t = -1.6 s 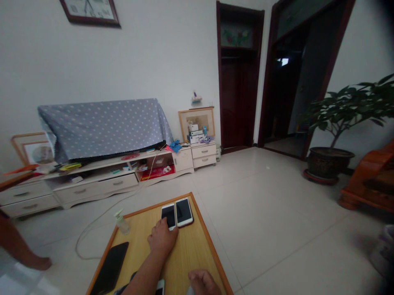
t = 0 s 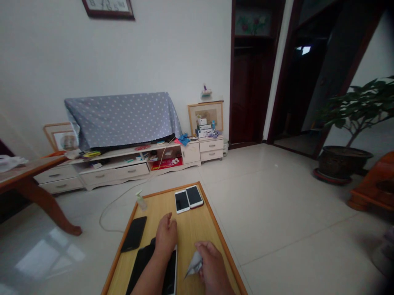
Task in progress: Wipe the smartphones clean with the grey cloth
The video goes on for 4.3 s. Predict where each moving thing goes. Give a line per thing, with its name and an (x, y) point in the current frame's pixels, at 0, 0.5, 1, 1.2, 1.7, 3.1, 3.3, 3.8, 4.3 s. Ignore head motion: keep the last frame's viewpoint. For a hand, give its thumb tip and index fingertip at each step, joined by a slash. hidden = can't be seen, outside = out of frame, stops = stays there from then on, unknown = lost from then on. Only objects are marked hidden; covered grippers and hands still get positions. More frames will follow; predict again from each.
black smartphone with white sticker: (141, 265) (137, 280) (135, 278) (135, 277) (133, 277) outside outside outside outside
grey cloth: (195, 264) outside outside outside outside outside outside outside outside
left hand: (172, 219)/(171, 214) (121, 289)/(127, 277) outside/(117, 286) outside/(119, 280) (127, 293)/(113, 278) outside outside outside/(130, 289) outside/(121, 292)
right hand: (197, 244)/(197, 250) (173, 285)/(173, 290) outside (154, 290)/outside outside outside outside outside outside

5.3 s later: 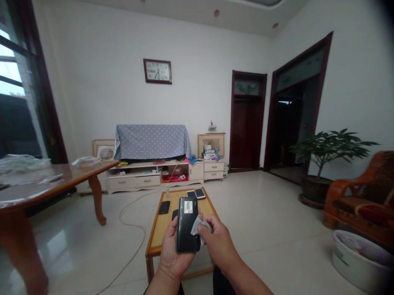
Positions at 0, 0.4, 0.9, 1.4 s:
black smartphone with white sticker: (188, 225) (183, 230) (183, 249) (181, 255)
grey cloth: (200, 227) (196, 236) (201, 251) (207, 247)
left hand: (182, 219)/(192, 211) (172, 220)/(189, 215) (171, 224)/(196, 218) (166, 228)/(190, 216)
right hand: (199, 226)/(201, 226) (190, 238)/(192, 235) (196, 256)/(193, 248) (205, 249)/(203, 243)

